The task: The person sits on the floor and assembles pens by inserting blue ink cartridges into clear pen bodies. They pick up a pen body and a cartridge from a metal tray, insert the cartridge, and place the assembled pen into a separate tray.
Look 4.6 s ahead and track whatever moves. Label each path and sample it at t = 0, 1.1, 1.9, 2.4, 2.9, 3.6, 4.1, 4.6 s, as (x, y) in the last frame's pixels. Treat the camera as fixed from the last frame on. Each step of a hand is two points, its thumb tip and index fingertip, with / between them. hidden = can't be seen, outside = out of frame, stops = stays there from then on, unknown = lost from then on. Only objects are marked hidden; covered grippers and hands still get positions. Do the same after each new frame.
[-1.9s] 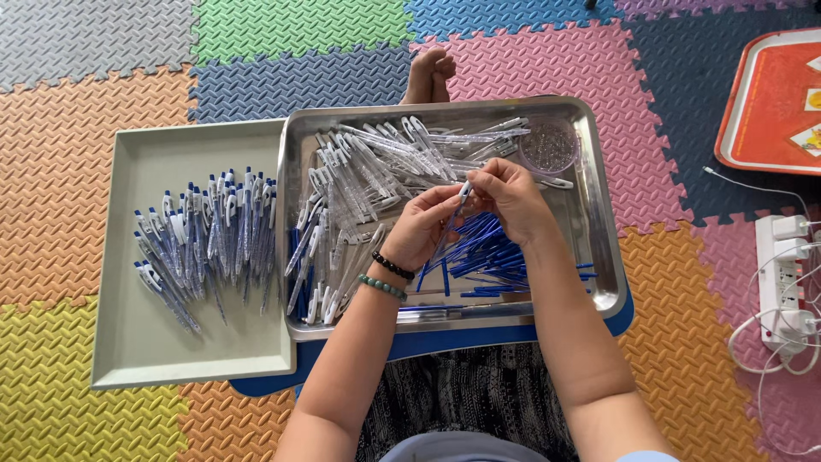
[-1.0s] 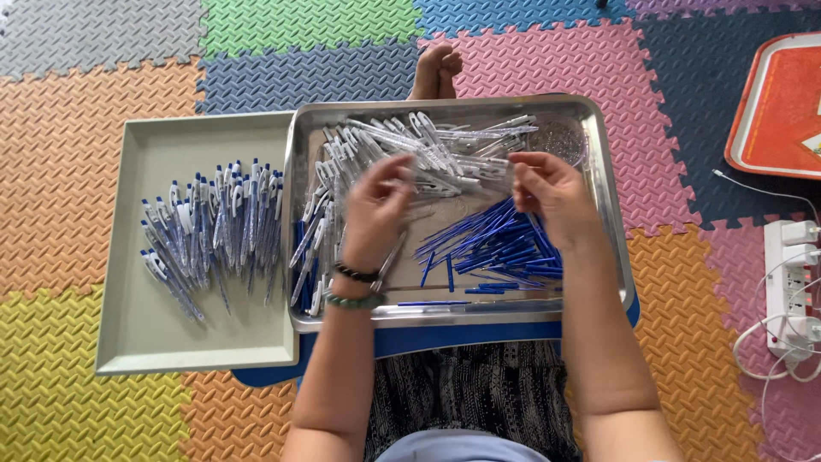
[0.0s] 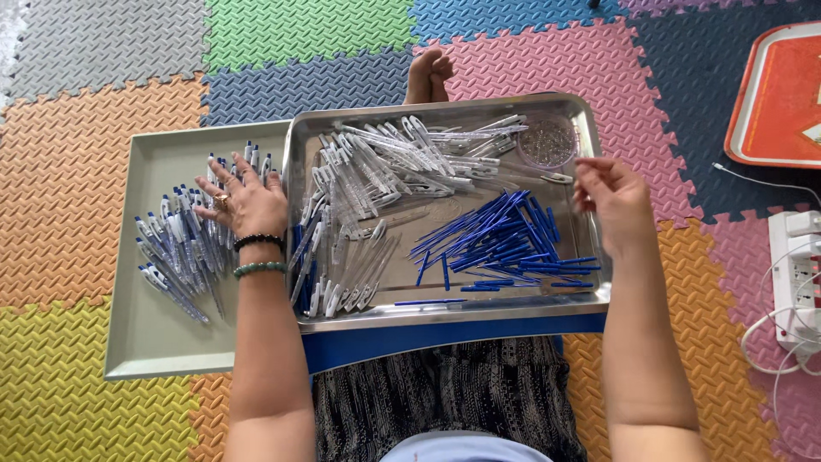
clear pen body with white clip: hidden hidden hidden hidden (447, 200) (412, 181) (444, 195) (448, 205)
thin blue ink cartridge: hidden hidden hidden hidden hidden hidden (502, 174) (488, 182)
left hand: (266, 172)/(235, 153) (452, 229)/(446, 227) (452, 216)/(452, 208) (435, 201)/(435, 193) (448, 189)/(450, 174) (409, 175)/(418, 166) (452, 201)/(452, 179) (463, 209)/(464, 187)
right hand: (580, 166)/(578, 163) (548, 146)/(550, 136) (542, 155)/(544, 146) (505, 180)/(506, 172) (448, 212)/(450, 203) (439, 224)/(446, 223) (550, 153)/(539, 163) (517, 159)/(502, 168)

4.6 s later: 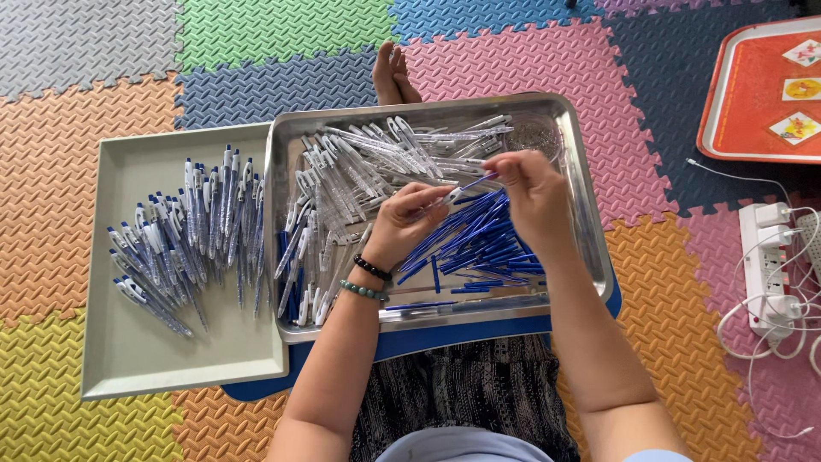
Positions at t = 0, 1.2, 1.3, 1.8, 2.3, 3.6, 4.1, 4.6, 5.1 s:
clear pen body with white clip: (436, 205) (468, 274) (465, 292) (438, 195) (430, 196) (436, 200) (435, 199) (443, 212) (445, 216)
left hand: (451, 209)/(452, 187) (467, 256)/(477, 235) (466, 268)/(476, 253) (441, 189)/(442, 177) (433, 197)/(437, 183) (435, 196)/(442, 184) (433, 195)/(439, 180) (444, 208)/(451, 193) (448, 210)/(456, 197)
right hand: (505, 159)/(490, 167) (527, 153)/(528, 145) (529, 151)/(532, 146) (547, 132)/(550, 133) (541, 126)/(547, 135) (491, 193)/(493, 191) (528, 207)/(532, 204) (512, 178)/(512, 175) (503, 181)/(507, 181)

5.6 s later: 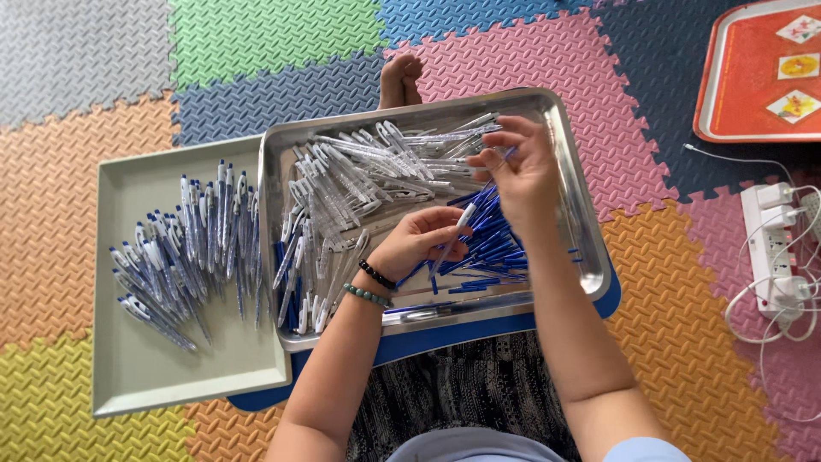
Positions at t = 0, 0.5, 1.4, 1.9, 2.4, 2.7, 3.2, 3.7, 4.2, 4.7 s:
clear pen body with white clip: (452, 237) (446, 230) (444, 228) (438, 222) (448, 228) stops
short blue pen plunger: (508, 154) (504, 171) (498, 198) (466, 199) (475, 188) (471, 185) (465, 181) (458, 180) stops
left hand: (457, 231)/(466, 215) (446, 221)/(456, 204) (444, 219)/(451, 202) (440, 210)/(446, 192) (450, 220)/(457, 203) (451, 222)/(457, 204) (450, 221)/(458, 205) (451, 220)/(460, 201) (448, 217)/(456, 198) (448, 216)/(454, 197)
right hand: (487, 151)/(507, 121) (513, 169)/(504, 145) (495, 199)/(500, 174) (467, 213)/(467, 191) (489, 165)/(485, 162) (484, 162)/(482, 161) (468, 169)/(466, 159) (459, 169)/(455, 157) (448, 175)/(445, 164) (454, 169)/(457, 167)

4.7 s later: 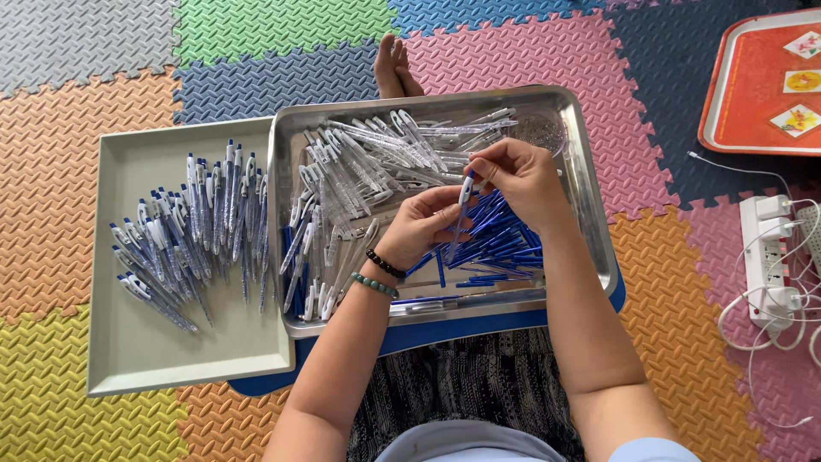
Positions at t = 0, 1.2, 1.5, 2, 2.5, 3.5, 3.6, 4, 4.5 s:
clear pen body with white clip: (459, 216) (456, 218) (456, 219) (457, 220) (457, 219) (453, 216) (451, 213) (453, 208) (235, 189)
left hand: (461, 208)/(467, 189) (462, 210)/(467, 194) (463, 212)/(469, 195) (462, 212)/(469, 196) (462, 212)/(468, 195) (457, 203)/(462, 185) (454, 201)/(459, 182) (458, 203)/(463, 187) (243, 198)/(230, 175)
right hand: (472, 160)/(474, 158) (474, 176)/(477, 174) (475, 177)/(480, 179) (475, 177)/(481, 180) (476, 177)/(478, 175) (472, 167)/(465, 171) (481, 162)/(473, 152) (481, 163)/(475, 151) (548, 169)/(549, 158)

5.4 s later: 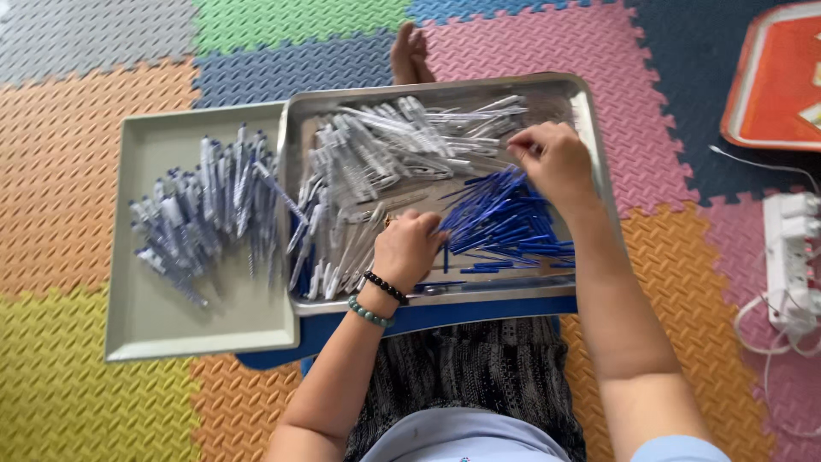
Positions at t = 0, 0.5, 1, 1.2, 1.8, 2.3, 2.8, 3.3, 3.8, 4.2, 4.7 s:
clear pen body with white clip: hidden hidden hidden hidden hidden hidden hidden hidden hidden (413, 262) (427, 277)
metal tray: (449, 194) (449, 194) (449, 194) (449, 194) (449, 194) (466, 205) (472, 227) (480, 255) (498, 315) stops
small bunch of clear pen bodies: (346, 257) (348, 255) (349, 262) (352, 256) (410, 319) stops
left hand: (446, 235)/(438, 225) (421, 226)/(382, 193) (420, 259)/(417, 252) (414, 264)/(414, 257) (426, 273)/(421, 272) (411, 305)/(408, 296) (421, 339)/(419, 325) (423, 347)/(419, 334) (414, 281)/(405, 267) (419, 270)/(411, 248) (444, 275)/(445, 269)
right hand: (510, 152)/(513, 145) (408, 175)/(407, 168) (327, 239)/(342, 236) (338, 232)/(350, 230) (344, 225)/(351, 224) (456, 219)/(460, 213) (508, 260)/(510, 260) (501, 269)/(504, 268) (509, 261)/(510, 258) (526, 258)/(524, 253) (493, 276)/(495, 269)

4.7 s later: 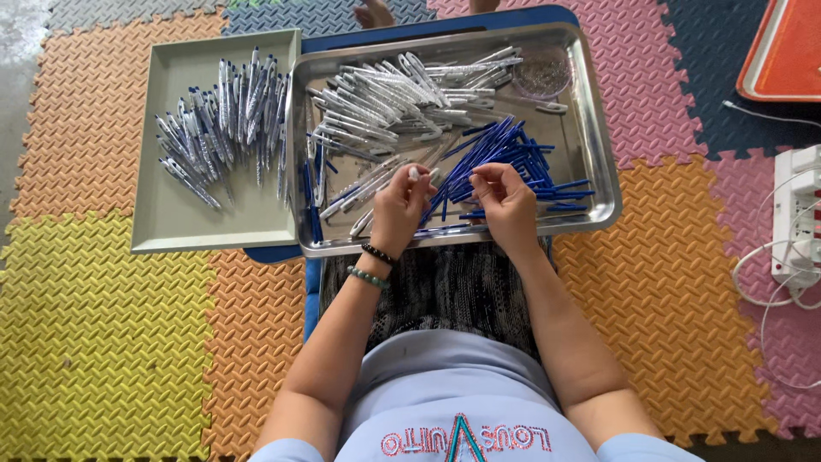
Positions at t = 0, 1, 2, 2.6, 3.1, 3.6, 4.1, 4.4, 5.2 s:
clear pen body with white clip: (413, 180) (421, 185) (431, 194) (411, 182) (414, 185) (434, 185) (438, 191) (438, 189) (414, 183)
thin blue ink cartridge: hidden hidden hidden hidden hidden (484, 125) (457, 136) (438, 155) hidden
left hand: (428, 178)/(430, 173) (430, 191)/(431, 173) (434, 206)/(429, 182) (417, 196)/(409, 170) (420, 201)/(413, 178) (433, 205)/(429, 184) (435, 209)/(433, 188) (437, 211)/(434, 187) (412, 194)/(410, 169)
right hand: (474, 177)/(477, 172) (468, 184)/(474, 179) (442, 167)/(446, 158) (446, 214)/(449, 217) (454, 230)/(460, 226) (476, 142)/(507, 87) (452, 145)/(468, 106) (443, 158)/(437, 131) (452, 207)/(455, 202)

